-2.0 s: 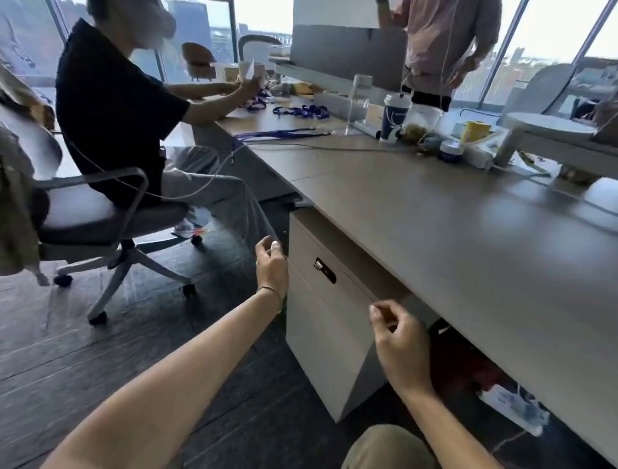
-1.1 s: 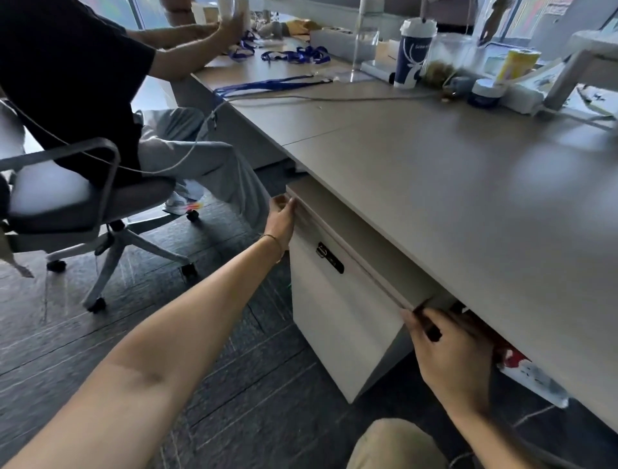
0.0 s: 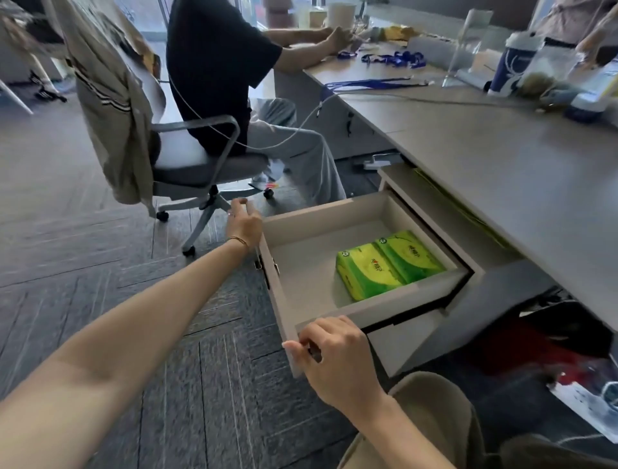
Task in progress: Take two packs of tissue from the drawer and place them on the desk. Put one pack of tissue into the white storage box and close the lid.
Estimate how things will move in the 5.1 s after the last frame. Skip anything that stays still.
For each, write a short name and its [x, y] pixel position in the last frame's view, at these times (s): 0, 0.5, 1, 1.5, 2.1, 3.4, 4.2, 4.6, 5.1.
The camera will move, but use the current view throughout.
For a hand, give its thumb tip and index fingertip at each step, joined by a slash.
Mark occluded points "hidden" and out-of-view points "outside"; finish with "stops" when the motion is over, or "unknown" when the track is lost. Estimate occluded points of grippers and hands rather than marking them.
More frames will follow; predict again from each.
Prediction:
beige cabinet drawer: [348, 271] [337, 284] [337, 284] [337, 284] [337, 284] [337, 284] hidden hidden hidden
green tissue pack: [368, 272] [372, 259] [340, 266] [333, 265] [338, 272] [589, 177] [569, 173] stops
green tissue pack: [409, 256] [416, 241] [387, 245] [381, 236] [429, 214] outside outside stops
left hand: [253, 211]/[250, 205] [385, 285]/[394, 276] [344, 283]/[357, 262] [337, 291]/[352, 261] [323, 292]/[347, 246] outside outside outside outside
right hand: [288, 335]/[305, 348] [407, 259]/[404, 247] [377, 260]/[381, 243] [373, 247]/[384, 220] [409, 231]/[436, 183] outside outside outside outside

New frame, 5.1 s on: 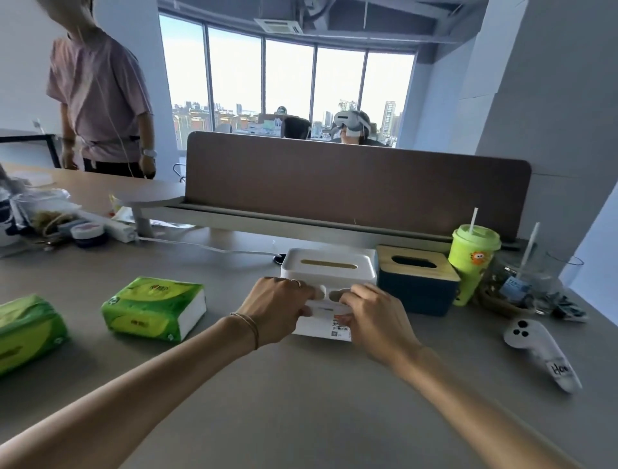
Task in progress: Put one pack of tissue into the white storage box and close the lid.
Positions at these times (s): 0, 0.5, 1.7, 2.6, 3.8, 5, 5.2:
white storage box: [326, 305] [316, 358] [314, 367] [314, 360] stops
white slotted lid: [328, 274] [318, 315] [318, 315] [492, 367] [490, 419] stops
left hand: [311, 301]/[324, 285] [301, 383]/[315, 355] [301, 359]/[301, 354] [498, 398]/[492, 389] [415, 368]/[417, 352] [147, 286]/[153, 277] [146, 283]/[153, 271]
right hand: [343, 323]/[340, 308] [339, 401]/[341, 389] [333, 369]/[340, 375] [537, 423]/[538, 411] [446, 378]/[438, 356] [153, 333]/[175, 296] [160, 326]/[170, 289]

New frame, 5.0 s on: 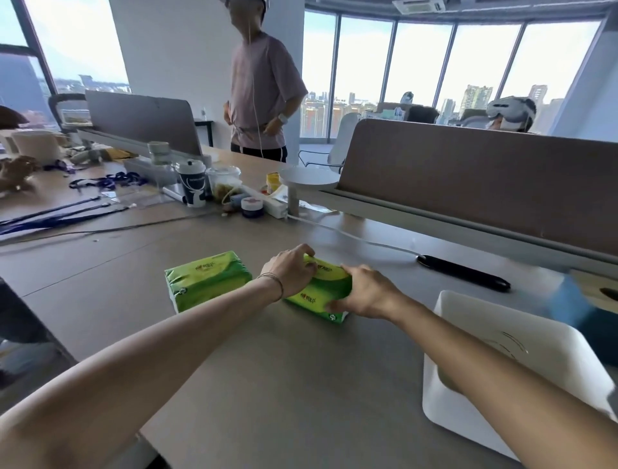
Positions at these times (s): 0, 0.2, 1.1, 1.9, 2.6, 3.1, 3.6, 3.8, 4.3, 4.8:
green tissue pack: [319, 288] [322, 284] [512, 320] [526, 342] [515, 341] stops
white slotted lid: outside outside outside outside outside outside outside [575, 347] [518, 356] [518, 358]
left hand: [313, 263]/[315, 255] [316, 260]/[319, 250] [502, 345]/[504, 278] [550, 378]/[539, 314] outside outside outside [547, 341]/[572, 317] [498, 351]/[520, 326] [517, 333]/[515, 316]
right hand: [322, 308]/[335, 277] [331, 305]/[336, 270] [554, 363]/[543, 286] [573, 386]/[568, 307] outside outside outside outside/[602, 330] [554, 374]/[536, 338] [552, 355]/[538, 339]

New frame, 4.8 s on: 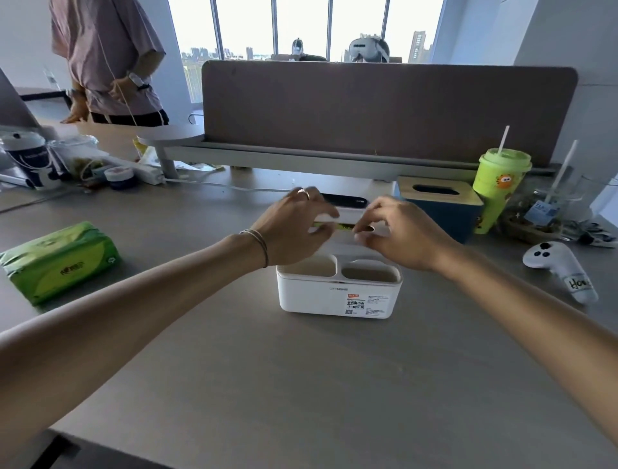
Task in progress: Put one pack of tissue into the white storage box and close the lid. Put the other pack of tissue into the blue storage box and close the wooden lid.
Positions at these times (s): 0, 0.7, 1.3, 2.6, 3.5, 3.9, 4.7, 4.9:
green tissue pack: [343, 227] [343, 227] [333, 227] [227, 168] stops
white storage box: [339, 282] [339, 282] [332, 273] [222, 198] stops
white slotted lid: [341, 244] [341, 244] [332, 242] [224, 178] stops
blue storage box: [441, 215] [441, 215] [441, 215] [441, 215] [441, 215] [425, 215] [356, 289] [358, 290]
wooden slotted lid: [437, 191] [437, 191] [437, 191] [437, 191] [437, 191] [429, 188] [361, 247] [358, 248]
left hand: [331, 223]/[336, 213] [333, 228]/[329, 202] [298, 235]/[301, 233] [208, 169]/[201, 168] [414, 213]/[409, 181] [416, 215]/[414, 193] [345, 288]/[344, 251] [343, 303]/[325, 218]
right hand: [357, 233]/[352, 226] [346, 225]/[354, 202] [371, 238]/[362, 230] [230, 176]/[250, 166] [437, 217]/[441, 184] [435, 219]/[436, 192] [365, 290]/[363, 250] [352, 269]/[357, 251]

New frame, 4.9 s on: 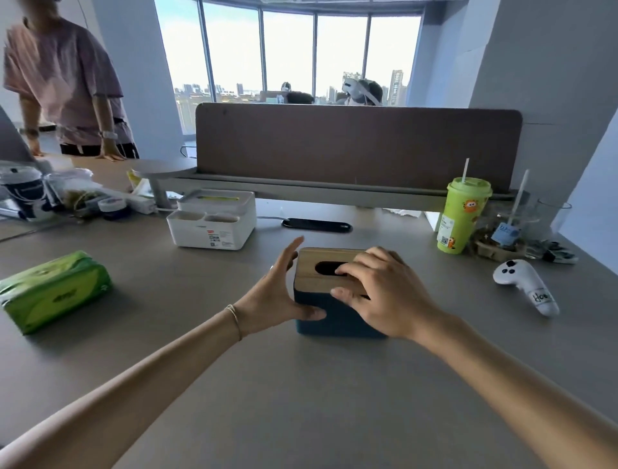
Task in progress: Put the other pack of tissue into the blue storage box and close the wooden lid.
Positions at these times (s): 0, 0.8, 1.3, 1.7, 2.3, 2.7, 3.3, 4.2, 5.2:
green tissue pack: [54, 290] [54, 290] [54, 290] [54, 290] [54, 290] [54, 290] [54, 290] [67, 286] [202, 240]
wooden slotted lid: [338, 269] [340, 262] [412, 268] [524, 350] [516, 363] stops
left hand: [326, 320]/[308, 242] [328, 315]/[305, 238] [408, 310]/[407, 226] [526, 393]/[508, 305] [514, 402]/[500, 329] [492, 316]/[487, 259] [266, 265]/[263, 225] [74, 300]/[55, 258] [195, 267]/[200, 207]
right hand: [333, 288]/[338, 271] [331, 257]/[350, 282] [407, 268]/[418, 294] [538, 324]/[527, 324] [543, 371]/[529, 349] [515, 304]/[502, 283] [291, 260]/[284, 236] [104, 284]/[100, 267] [222, 266]/[210, 205]

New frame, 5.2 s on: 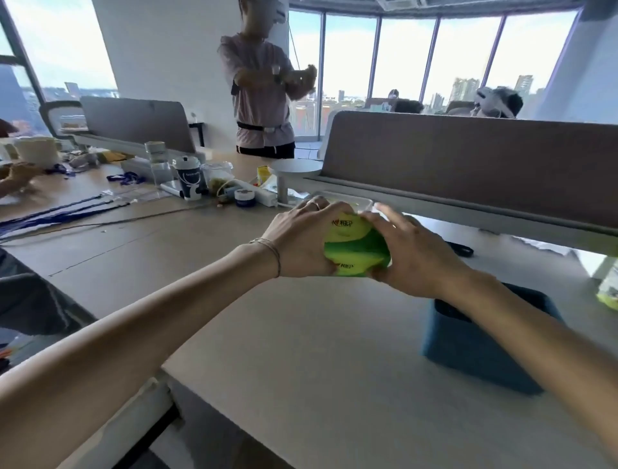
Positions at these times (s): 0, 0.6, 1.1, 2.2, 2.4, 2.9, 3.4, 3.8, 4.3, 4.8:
green tissue pack: [350, 244] [521, 280] [515, 311] [511, 327] [511, 327] [511, 327] [511, 327] [511, 327] hidden hidden
wooden slotted lid: outside outside outside outside outside outside outside [537, 305] [497, 303] [496, 302]
left hand: [342, 268]/[352, 212] [497, 308]/[517, 243] [490, 359]/[505, 287] outside outside outside outside [513, 333]/[510, 274] [470, 325]/[492, 264] [469, 320]/[485, 281]
right hand: [364, 272]/[361, 211] [530, 320]/[523, 243] [524, 339]/[517, 290] outside outside outside outside [572, 366]/[563, 264] [527, 350]/[515, 262] [526, 344]/[510, 299]

